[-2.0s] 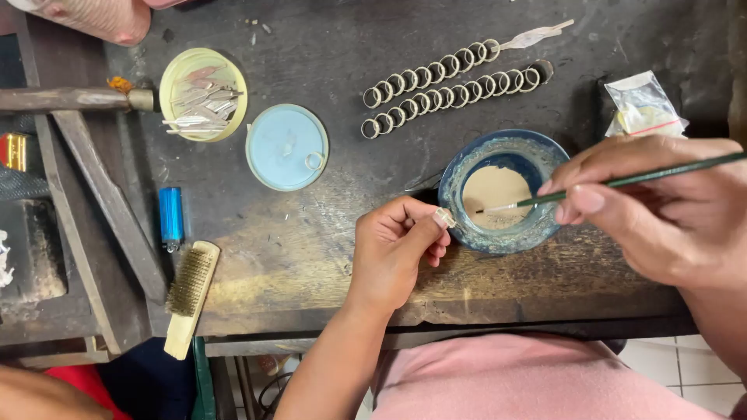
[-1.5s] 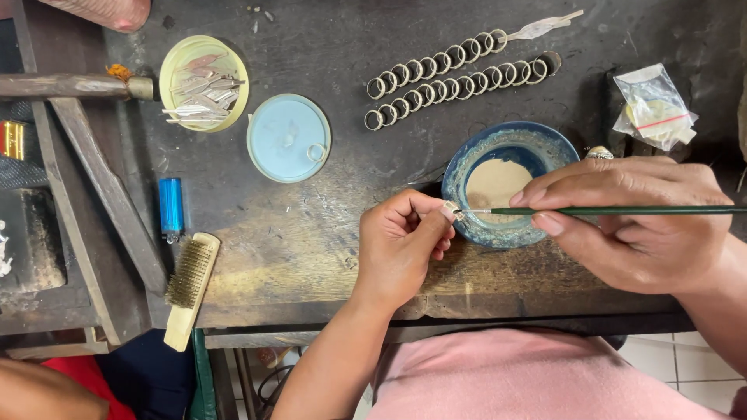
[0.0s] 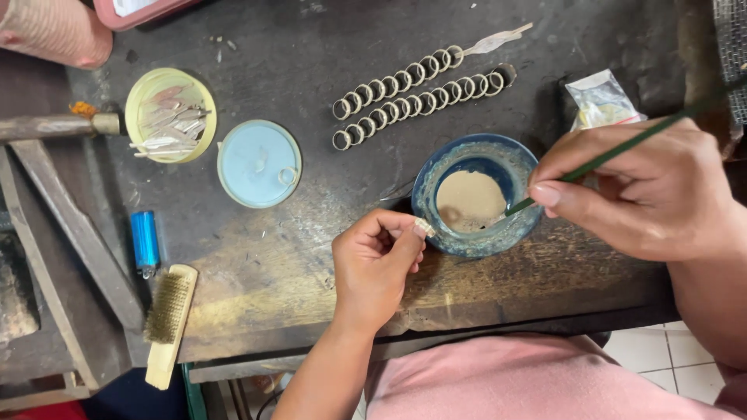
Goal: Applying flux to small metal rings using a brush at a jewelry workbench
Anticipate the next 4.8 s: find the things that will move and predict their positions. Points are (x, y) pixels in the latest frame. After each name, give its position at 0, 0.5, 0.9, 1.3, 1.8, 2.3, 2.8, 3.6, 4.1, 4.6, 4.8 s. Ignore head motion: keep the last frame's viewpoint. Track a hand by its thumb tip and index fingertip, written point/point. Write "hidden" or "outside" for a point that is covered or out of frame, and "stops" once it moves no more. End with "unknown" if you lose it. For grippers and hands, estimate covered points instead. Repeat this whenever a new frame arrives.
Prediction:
thin green paintbrush: (601, 160) (573, 149) (599, 105) (586, 107) (587, 112) (564, 211) (556, 223) (573, 152) (584, 112) (560, 115) (556, 116)
small patterned silver ring: (425, 228) (417, 238) (417, 247) (419, 243) (422, 230) (421, 217) (421, 217) (427, 230) (409, 225) stops
left hand: (420, 227)/(420, 234) (407, 245)/(411, 243) (415, 244)/(412, 253) (415, 241)/(412, 250) (418, 230)/(419, 239) (419, 215)/(422, 224) (419, 217)/(421, 224) (427, 230)/(419, 242) (408, 228)/(407, 234) stops
right hand: (532, 189)/(534, 186) (506, 174)/(513, 175) (527, 128)/(528, 132) (516, 127)/(517, 134) (530, 134)/(531, 134) (512, 213)/(510, 206) (493, 218)/(491, 211) (550, 151)/(534, 156) (532, 121)/(533, 126) (514, 123)/(516, 127) (510, 126)/(511, 129)

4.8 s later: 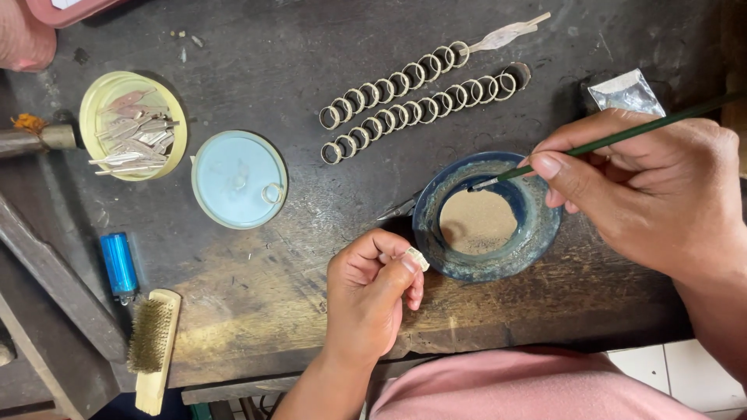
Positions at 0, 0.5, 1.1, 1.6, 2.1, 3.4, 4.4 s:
thin green paintbrush: (595, 145) (595, 156) (605, 288) (606, 293) (608, 301) (616, 142) (602, 290)
left hand: (414, 257)/(411, 268) (415, 252)/(414, 265) (423, 245)/(419, 261) stops
right hand: (537, 153)/(538, 156) (548, 161)/(547, 161) (523, 281)/(525, 268) (524, 278)/(523, 271) (526, 284)/(523, 276) (555, 147)/(561, 154) (520, 279)/(519, 268)

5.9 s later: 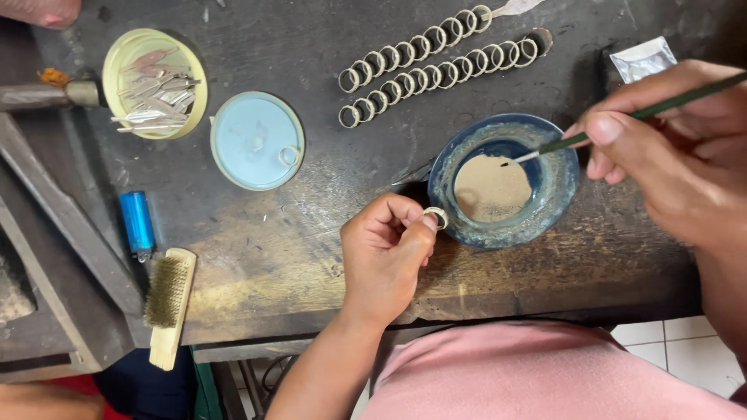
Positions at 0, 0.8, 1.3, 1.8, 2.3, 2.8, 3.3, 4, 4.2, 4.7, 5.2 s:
thin green paintbrush: (636, 115) (605, 241) (603, 243) (600, 248) (628, 204) (636, 84) (628, 92) (600, 223) (598, 224) stops
small patterned silver ring: (435, 218) (438, 215) (438, 215) (438, 216) (440, 217) (445, 230) stops
left hand: (428, 218)/(424, 236) (433, 214)/(425, 233) (433, 213)/(425, 232) (432, 213)/(427, 232) (436, 214)/(434, 228) (448, 227)/(457, 220) stops
right hand: (593, 110)/(588, 114) (534, 233)/(535, 215) (532, 234)/(537, 220) (530, 240)/(530, 221) (593, 207)/(572, 199) (576, 92)/(575, 102) (576, 95)/(576, 109) (539, 232)/(530, 218) (541, 230)/(532, 216) (534, 232)/(524, 221) (535, 235)/(528, 222)

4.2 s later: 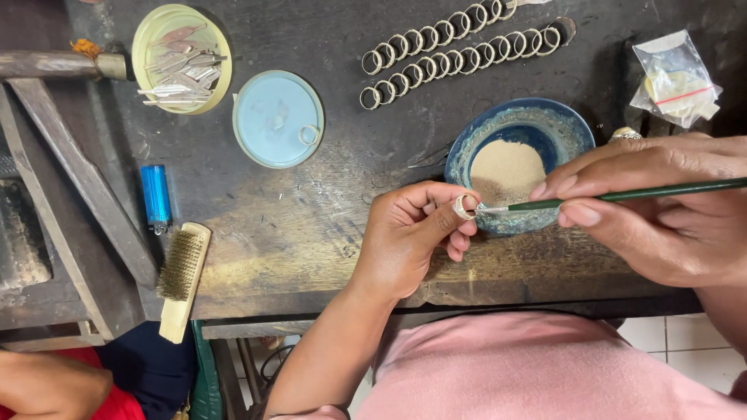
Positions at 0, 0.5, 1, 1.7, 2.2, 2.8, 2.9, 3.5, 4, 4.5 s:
thin green paintbrush: (624, 195) (621, 198) (621, 200) (621, 204) (652, 189) (715, 134) (710, 134) (697, 132) (640, 150) (745, 148)
small patterned silver ring: (466, 207) (465, 207) (465, 206) (463, 207) (464, 208) (446, 212) (445, 214) (453, 207) (457, 207) (452, 211)
left hand: (468, 204)/(478, 201) (467, 203)/(477, 201) (467, 201)/(476, 200) (466, 203)/(473, 202) (468, 202)/(471, 207) (441, 214)/(448, 226) (441, 216)/(448, 225) (448, 210)/(450, 227) (451, 208)/(458, 221) (455, 203)/(456, 215)
right hand: (567, 202)/(557, 188) (559, 204)/(548, 194) (559, 208)/(553, 195) (564, 210)/(557, 194) (583, 197)/(582, 180) (618, 148)/(609, 149) (615, 145)/(609, 147) (603, 145)/(611, 137) (596, 156)/(606, 166) (658, 171)/(655, 169)

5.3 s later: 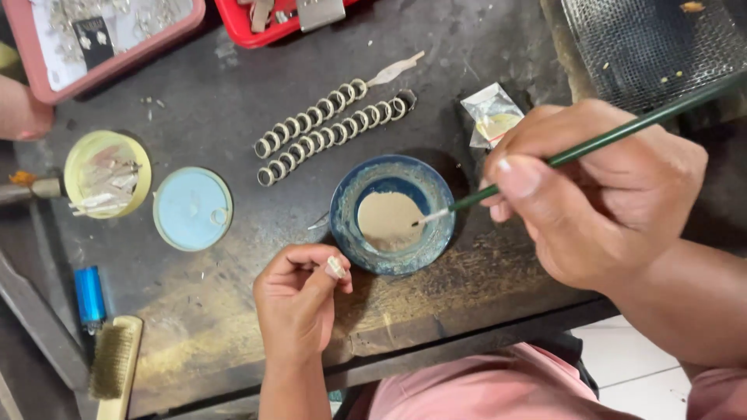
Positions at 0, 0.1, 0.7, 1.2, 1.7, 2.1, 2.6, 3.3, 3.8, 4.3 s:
thin green paintbrush: (570, 155) (421, 179) (450, 130) (501, 132) (460, 127) (449, 118) (445, 122) (448, 180) (442, 223) (434, 242)
left hand: (340, 260)/(336, 260) (339, 257)/(334, 257) (345, 263)/(341, 256) (347, 269)/(339, 256) (352, 270)/(340, 257) (351, 267)/(339, 254) (350, 265)/(338, 254) (350, 261)/(339, 251) (345, 262)/(338, 256) (342, 262)/(337, 261)
right hand: (511, 160)/(498, 168) (387, 218)/(398, 218) (414, 149)/(417, 158) (433, 160)/(438, 167) (419, 139)/(428, 145) (412, 137)/(418, 142) (411, 141)/(414, 144) (422, 189)/(424, 185) (411, 238)/(414, 233) (392, 250)/(392, 240)

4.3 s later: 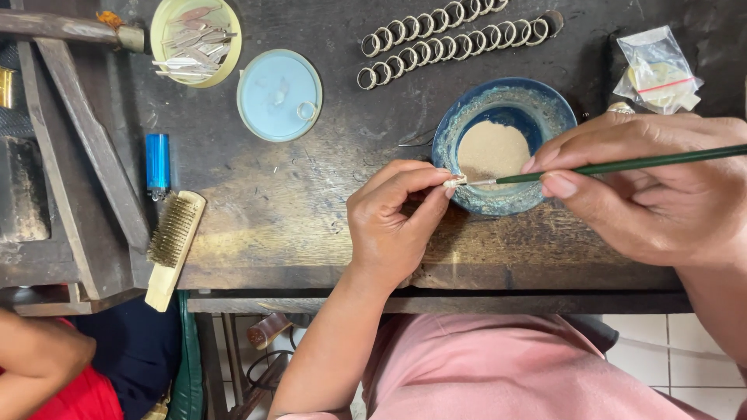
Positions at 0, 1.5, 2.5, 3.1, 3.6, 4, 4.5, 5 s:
thin green paintbrush: (607, 167) (642, 90) (628, 81) (614, 158) (607, 163) (607, 168) stops
right hand: (545, 168)/(547, 158) (594, 87)/(592, 94) (593, 70)/(587, 93) (549, 160)/(545, 149) (540, 167)/(537, 151) stops

